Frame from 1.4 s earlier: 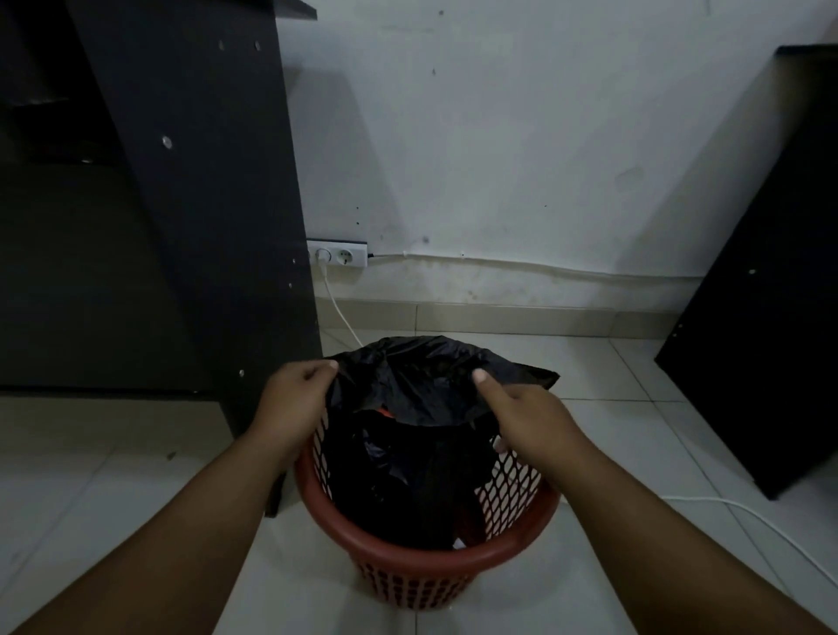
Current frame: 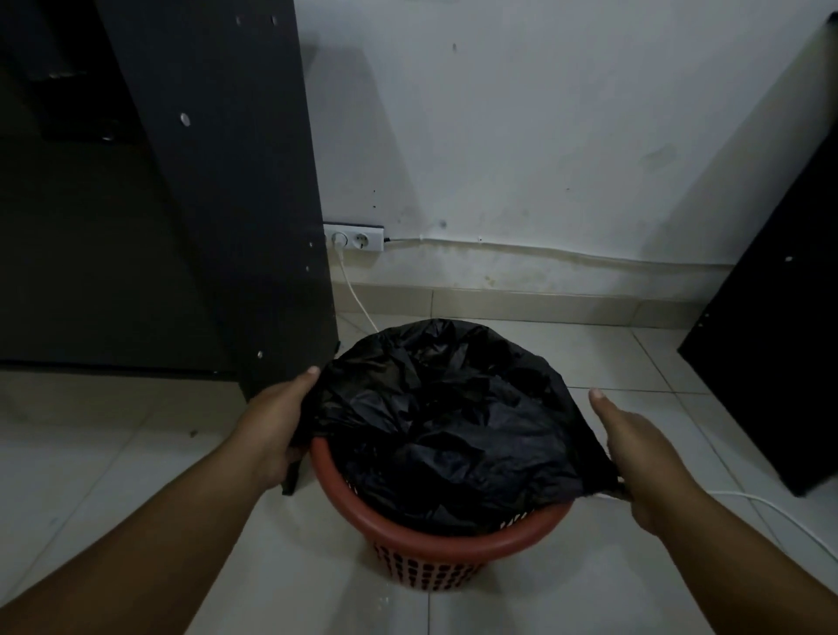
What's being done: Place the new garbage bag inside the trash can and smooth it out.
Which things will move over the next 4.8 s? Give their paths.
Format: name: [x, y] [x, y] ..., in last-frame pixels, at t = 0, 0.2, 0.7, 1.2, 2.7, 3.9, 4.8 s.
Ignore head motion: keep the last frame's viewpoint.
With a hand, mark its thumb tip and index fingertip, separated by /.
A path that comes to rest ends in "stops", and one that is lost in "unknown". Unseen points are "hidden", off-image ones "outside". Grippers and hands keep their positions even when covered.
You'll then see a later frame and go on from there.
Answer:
left hand: [320, 366]/[331, 379] [314, 398]/[311, 398] [304, 402]/[311, 389] [311, 395]/[337, 403] [284, 396]/[315, 411] [323, 406]/[342, 429] [371, 452]/[368, 444]
right hand: [596, 388]/[588, 417] [613, 416]/[605, 442] [626, 423]/[596, 442] [605, 421]/[552, 431] [594, 427]/[553, 457] [562, 407]/[557, 425] [516, 474]/[519, 498]

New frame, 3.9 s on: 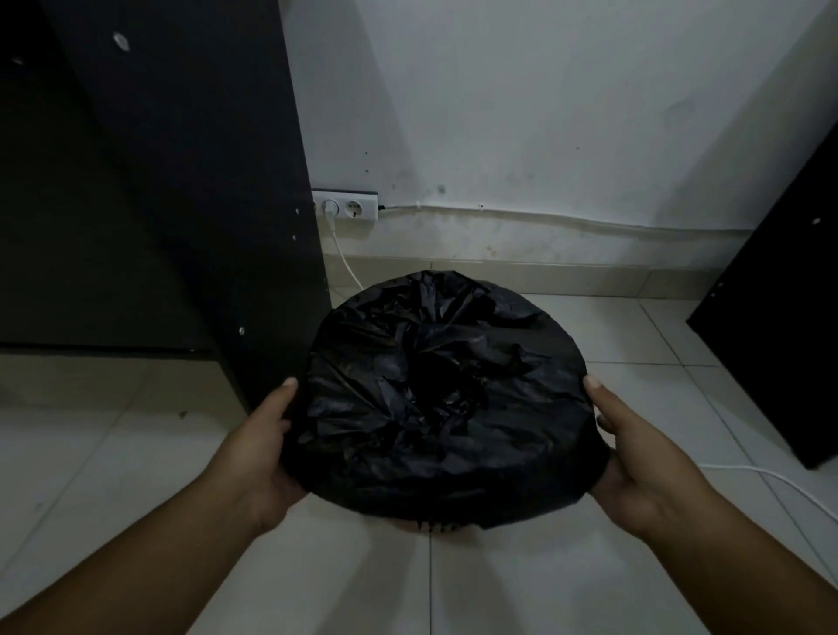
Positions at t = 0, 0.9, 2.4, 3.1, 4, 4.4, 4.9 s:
black plastic garbage bag: [443, 397] [442, 416] [441, 421] [445, 404] [446, 380] [445, 365] [449, 361]
red plastic mesh trash can: [436, 422] [432, 467] hidden [441, 472] [437, 435] [439, 418] [445, 412]
left hand: [312, 386]/[333, 411] [364, 438]/[362, 427] [360, 440]/[378, 435] [419, 490]/[391, 455] [469, 468]/[479, 469] [468, 442]/[473, 442] [469, 425]/[464, 435]
right hand: [577, 384]/[571, 404] [527, 460]/[529, 484] [515, 462]/[481, 482] [501, 476]/[469, 478] [480, 453]/[446, 467] [488, 425]/[456, 448] [475, 422]/[456, 445]

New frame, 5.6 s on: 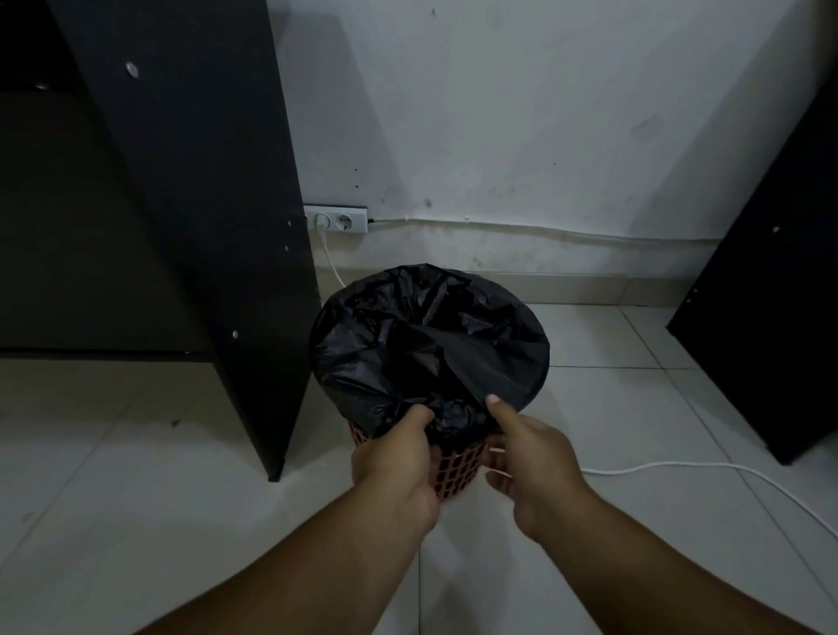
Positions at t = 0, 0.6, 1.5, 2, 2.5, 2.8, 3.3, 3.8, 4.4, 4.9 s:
black plastic garbage bag: [429, 354] [444, 347] [438, 347] [442, 345] [439, 345] [439, 344] [435, 346] [446, 348] [451, 342] [452, 343]
red plastic mesh trash can: [424, 395] [436, 391] [431, 390] [433, 389] [432, 389] [432, 388] [430, 389] [437, 389] [445, 385] [445, 384]
left hand: [436, 414]/[433, 418] [401, 397]/[416, 410] [408, 402]/[413, 411] [403, 397]/[367, 410] [407, 392]/[416, 413] [410, 394]/[421, 411] [412, 396]/[422, 413] [403, 393]/[414, 401] [397, 389]/[404, 397] [383, 373]/[393, 395]
right hand: [488, 396]/[474, 420] [447, 410]/[434, 425] [445, 412]/[427, 430] [449, 407]/[430, 428] [450, 406]/[431, 423] [451, 406]/[430, 421] [458, 405]/[440, 415] [443, 408]/[419, 423] [499, 378]/[488, 400] [504, 387]/[496, 389]

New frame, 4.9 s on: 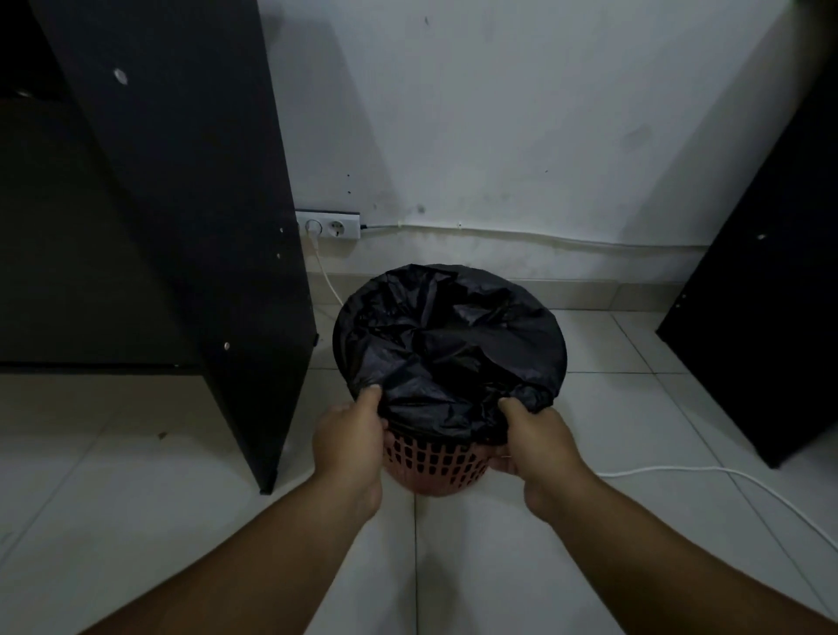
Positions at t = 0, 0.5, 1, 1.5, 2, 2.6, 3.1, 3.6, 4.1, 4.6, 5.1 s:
black plastic garbage bag: [449, 354] [451, 357] [413, 358] [405, 395] [413, 400] [421, 395] [421, 403] [423, 391] [429, 366] [434, 368] [425, 365]
red plastic mesh trash can: [443, 395] [446, 400] [408, 402] [402, 432] [411, 436] [416, 431] [417, 441] [417, 433] [426, 407] [428, 408] [421, 408]
left hand: [380, 385]/[390, 407] [421, 416]/[428, 437] [375, 402]/[385, 412] [282, 366]/[303, 395] [293, 330]/[330, 357] [319, 329]/[337, 357] [325, 347]/[324, 371] [320, 353]/[313, 371] [326, 345]/[310, 369] [359, 374]/[364, 403] [402, 400]/[403, 419]
right hand: [502, 397]/[493, 398] [485, 416]/[507, 413] [465, 367]/[498, 376] [503, 406]/[495, 382] [506, 353]/[499, 383] [534, 337]/[519, 376] [558, 357]/[531, 390] [563, 360]/[537, 386] [552, 390]/[522, 415] [552, 381]/[517, 418] [466, 408]/[478, 447]

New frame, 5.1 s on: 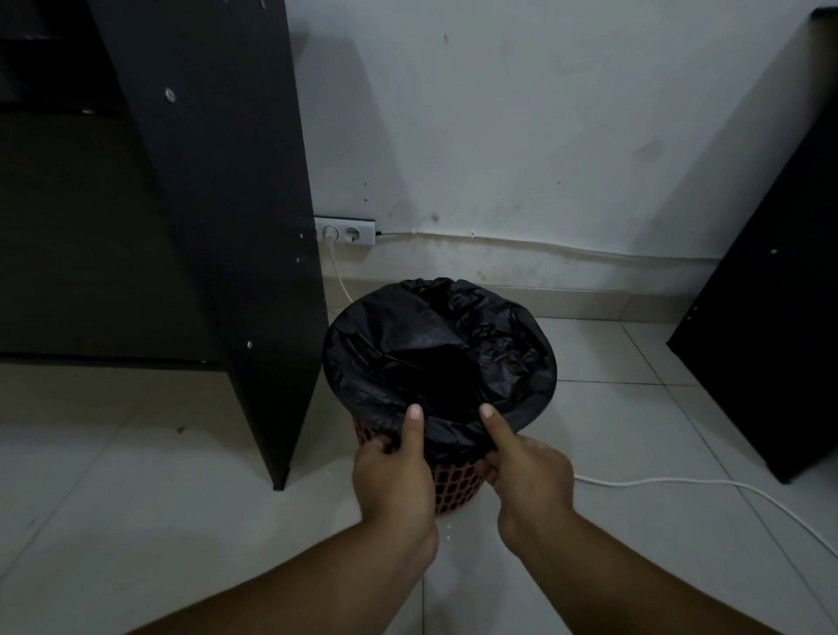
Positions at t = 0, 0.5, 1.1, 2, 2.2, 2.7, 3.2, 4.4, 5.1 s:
left hand: [416, 401]/[416, 420] [415, 408]/[424, 440] [419, 415]/[436, 453] [415, 415]/[442, 437] [406, 405]/[430, 430] [405, 402]/[438, 423] [424, 403]/[435, 419] [398, 392]/[437, 411] [414, 449]/[409, 439]
right hand: [477, 411]/[488, 449] [457, 413]/[466, 457] [452, 416]/[448, 458] [460, 432]/[438, 451] [460, 425]/[438, 444] [469, 399]/[427, 434] [457, 399]/[429, 424] [448, 417]/[431, 429] [453, 417]/[438, 436]

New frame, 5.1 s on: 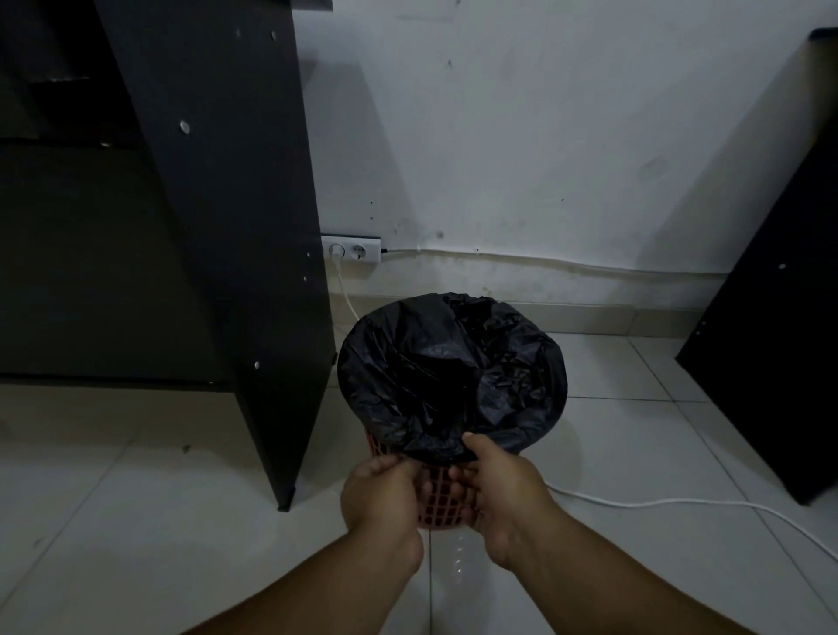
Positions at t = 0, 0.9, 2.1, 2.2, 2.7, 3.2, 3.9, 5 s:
black plastic garbage bag: [452, 377] [444, 375] [448, 384] [445, 392] [448, 427] [452, 435] [441, 477] [436, 473]
red plastic mesh trash can: [444, 423] [440, 421] [445, 427] [444, 434] [458, 435] stops
left hand: [421, 471]/[416, 460] [431, 425]/[456, 443] [395, 394]/[420, 413] [433, 379]/[435, 405] [468, 350]/[472, 385] [435, 366]/[417, 414] [480, 436]/[427, 434] [513, 419]/[499, 463]
right hand: [461, 438]/[445, 458] [458, 445]/[443, 453] [481, 448]/[474, 468] [486, 455]/[482, 479] [535, 342]/[549, 407] [485, 336]/[456, 370] [548, 424]/[546, 411] [547, 411]/[541, 407]

